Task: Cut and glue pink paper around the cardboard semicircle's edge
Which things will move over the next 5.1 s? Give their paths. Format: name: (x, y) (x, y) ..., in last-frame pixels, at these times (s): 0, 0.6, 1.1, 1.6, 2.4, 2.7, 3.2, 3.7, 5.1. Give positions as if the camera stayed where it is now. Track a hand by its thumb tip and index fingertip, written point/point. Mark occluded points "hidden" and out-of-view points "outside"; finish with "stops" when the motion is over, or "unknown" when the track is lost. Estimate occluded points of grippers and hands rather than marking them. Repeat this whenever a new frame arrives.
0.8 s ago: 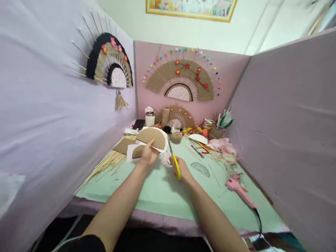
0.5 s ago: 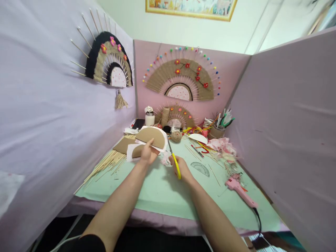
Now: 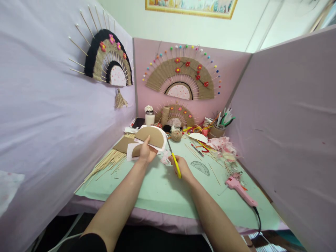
yellow and red scissors: (174, 157) (174, 157) (174, 156) (174, 157) (174, 157) (174, 156) (174, 157) (174, 157) (186, 150)
cardboard semicircle with pink paper: (151, 137) (152, 137) (153, 137) (153, 137) (152, 137) (152, 137) (154, 138) (155, 138) (162, 143)
left hand: (151, 136)/(154, 132) (151, 136)/(154, 132) (153, 137)/(156, 133) (153, 137)/(157, 133) (151, 136)/(154, 132) (151, 136)/(154, 132) (153, 138)/(156, 134) (153, 138)/(156, 134) (160, 142)/(165, 139)
right hand: (169, 156)/(172, 164) (169, 156)/(170, 164) (169, 155)/(170, 164) (169, 156)/(172, 163) (168, 157)/(172, 164) (169, 156)/(170, 164) (169, 155)/(170, 164) (170, 155)/(173, 164) (174, 153)/(179, 152)

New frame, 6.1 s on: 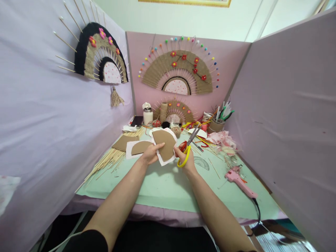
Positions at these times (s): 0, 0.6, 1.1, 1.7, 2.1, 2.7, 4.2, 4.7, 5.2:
left hand: (165, 144)/(167, 139) (160, 140)/(164, 136) (164, 142)/(166, 137) (164, 143)/(166, 138) (161, 141)/(158, 133) (160, 141)/(154, 138) (156, 135)/(158, 134) (154, 137)/(161, 137) unknown
right hand: (175, 146)/(180, 149) (174, 147)/(178, 150) (173, 147)/(179, 149) (174, 148)/(178, 150) (173, 149)/(178, 150) (172, 150)/(178, 150) stops

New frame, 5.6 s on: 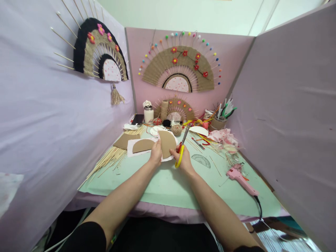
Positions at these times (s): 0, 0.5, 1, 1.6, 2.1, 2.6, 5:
yellow and red scissors: (182, 146) (183, 145) (184, 146) (194, 144) (199, 144) (197, 145) (183, 145)
cardboard semicircle with pink paper: (167, 145) (167, 144) (164, 140) (171, 143) (169, 140) (175, 144) hidden
cardboard semicircle with pink paper: (142, 146) (142, 146) (142, 146) (142, 146) (142, 146) (142, 146) (155, 144)
left hand: (160, 138)/(165, 139) (159, 135)/(169, 137) (161, 137)/(165, 134) (165, 141)/(164, 139) (163, 139)/(162, 137) (168, 140)/(167, 136) (144, 133)/(148, 130)
right hand: (170, 150)/(177, 149) (172, 149)/(178, 148) (172, 148)/(178, 148) (183, 142)/(188, 144) (189, 141)/(192, 142) (188, 141)/(190, 143) (172, 148)/(178, 147)

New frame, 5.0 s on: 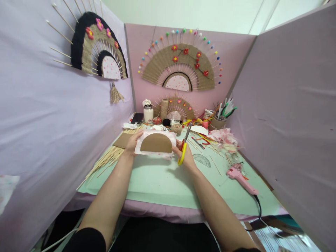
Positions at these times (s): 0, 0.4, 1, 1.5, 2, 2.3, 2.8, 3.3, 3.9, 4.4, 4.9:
yellow and red scissors: (184, 145) (185, 145) (188, 145) (180, 148) (172, 150) stops
cardboard semicircle with pink paper: (156, 143) (160, 145) (166, 139) (150, 131) (145, 131) (145, 131) (146, 131) (147, 131) (148, 131) (150, 130) (151, 131)
left hand: (144, 132)/(148, 129) (147, 133)/(155, 134) (169, 139)/(171, 136) (152, 130)/(155, 125) (149, 129)/(151, 124) (150, 130)/(150, 125) (151, 130)/(151, 126) (152, 130)/(152, 126) (153, 130)/(153, 126) (156, 131)/(155, 126) (156, 131)/(156, 127)
right hand: (172, 147)/(179, 146) (174, 147)/(176, 143) (176, 145)/(178, 143) (173, 144)/(172, 151) (169, 148)/(166, 156) (169, 148)/(166, 157) (168, 148)/(167, 158) (168, 147)/(168, 158) (170, 148)/(167, 156) (173, 146)/(168, 156) (172, 146)/(170, 156)

